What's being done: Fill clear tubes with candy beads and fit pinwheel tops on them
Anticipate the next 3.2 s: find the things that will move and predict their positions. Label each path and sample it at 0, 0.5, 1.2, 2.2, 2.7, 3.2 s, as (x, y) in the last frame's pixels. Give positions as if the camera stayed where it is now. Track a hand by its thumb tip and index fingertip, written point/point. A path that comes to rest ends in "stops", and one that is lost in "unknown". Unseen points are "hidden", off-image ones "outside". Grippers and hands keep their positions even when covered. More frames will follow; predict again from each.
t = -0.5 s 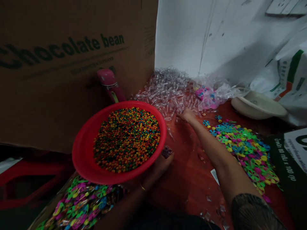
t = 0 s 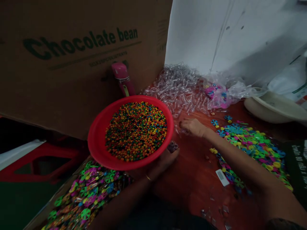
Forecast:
bunch of clear plastic tubes: (172, 148) (172, 147) (172, 146) (179, 161) (177, 160) (80, 210)
bunch of clear plastic tubes: (183, 130) (182, 128) (182, 127) (193, 159) (191, 161) (188, 144)
left hand: (177, 149)/(175, 148) (177, 149)/(175, 147) (179, 148)/(176, 147) (183, 166)/(186, 159) (181, 168)/(183, 159) (115, 190)/(107, 188)
right hand: (184, 130)/(181, 129) (176, 133)/(171, 132) (183, 132)/(181, 126) (186, 157)/(188, 155) (183, 161)/(184, 158) (181, 147)/(181, 141)

